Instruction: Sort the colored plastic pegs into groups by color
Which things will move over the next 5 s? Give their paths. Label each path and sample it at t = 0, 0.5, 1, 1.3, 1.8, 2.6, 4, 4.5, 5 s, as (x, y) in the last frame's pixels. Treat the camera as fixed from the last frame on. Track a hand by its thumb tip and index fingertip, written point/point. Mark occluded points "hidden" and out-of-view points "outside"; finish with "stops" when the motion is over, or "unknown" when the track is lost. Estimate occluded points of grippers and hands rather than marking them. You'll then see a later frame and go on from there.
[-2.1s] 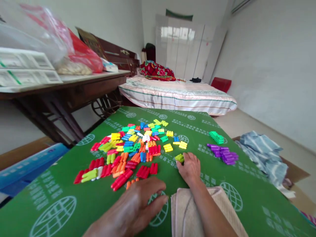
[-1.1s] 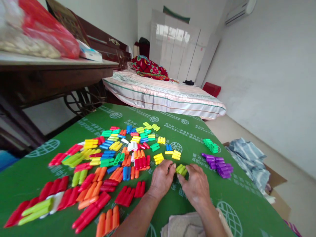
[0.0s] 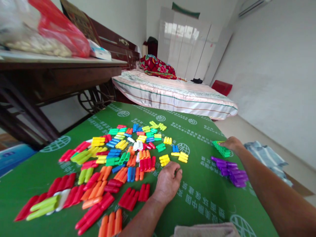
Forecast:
lime green peg block: hidden hidden (206, 145) (206, 148) (207, 151) stops
left hand: (179, 171)/(180, 172) (179, 171)/(181, 173) (179, 171)/(180, 173) (179, 173)/(181, 174) (179, 177)/(182, 175) (177, 176)/(180, 179) (176, 177)/(179, 181) (176, 177)/(180, 180) (175, 176)/(178, 176)
right hand: (219, 144)/(225, 147) (218, 142)/(225, 148) (204, 145)/(211, 148) (206, 143)/(212, 147) (174, 164)/(173, 164) (179, 171)/(177, 169) (179, 168)/(176, 168) (179, 168)/(176, 169) (182, 165)/(181, 157)

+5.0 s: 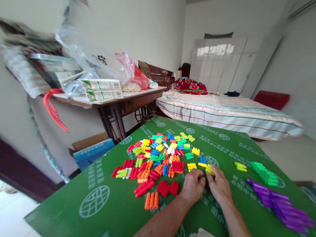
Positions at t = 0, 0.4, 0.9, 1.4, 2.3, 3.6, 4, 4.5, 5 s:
yellow peg block: (210, 170) (202, 170) (203, 170) (202, 169) (203, 171) (203, 175) (205, 177) stops
single yellow peg: (202, 165) (196, 162) (196, 162) (196, 162) (196, 162) (196, 165) stops
left hand: (202, 180)/(205, 181) (198, 177)/(198, 168) (194, 175)/(190, 162) (197, 182)/(195, 166) (199, 183)/(200, 175) (198, 183)/(199, 169) (200, 183)/(201, 178) (201, 185)/(201, 181) (201, 184)/(202, 182)
right hand: (209, 172)/(210, 166) (211, 171)/(209, 167) (209, 173)/(207, 169) (207, 174)/(205, 170) (206, 176)/(204, 172) (204, 176)/(205, 169) (203, 178)/(204, 174) stops

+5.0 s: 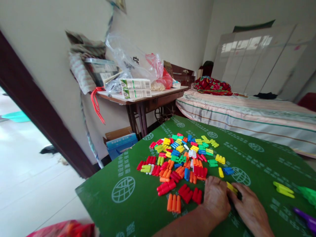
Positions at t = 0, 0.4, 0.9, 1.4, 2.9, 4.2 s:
left hand: (228, 195)/(228, 193) (230, 197)/(231, 195) (229, 197)/(230, 195) (227, 197)/(229, 193) (225, 193)/(227, 187) (225, 189)/(228, 184)

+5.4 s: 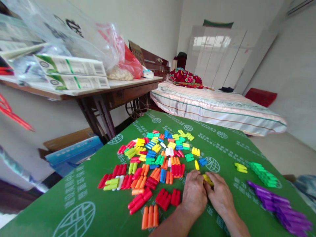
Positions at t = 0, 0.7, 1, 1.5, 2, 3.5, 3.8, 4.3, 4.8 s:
left hand: (202, 185)/(206, 181) (202, 192)/(208, 183) (202, 190)/(207, 183) (201, 186)/(206, 183) (202, 189)/(206, 187) stops

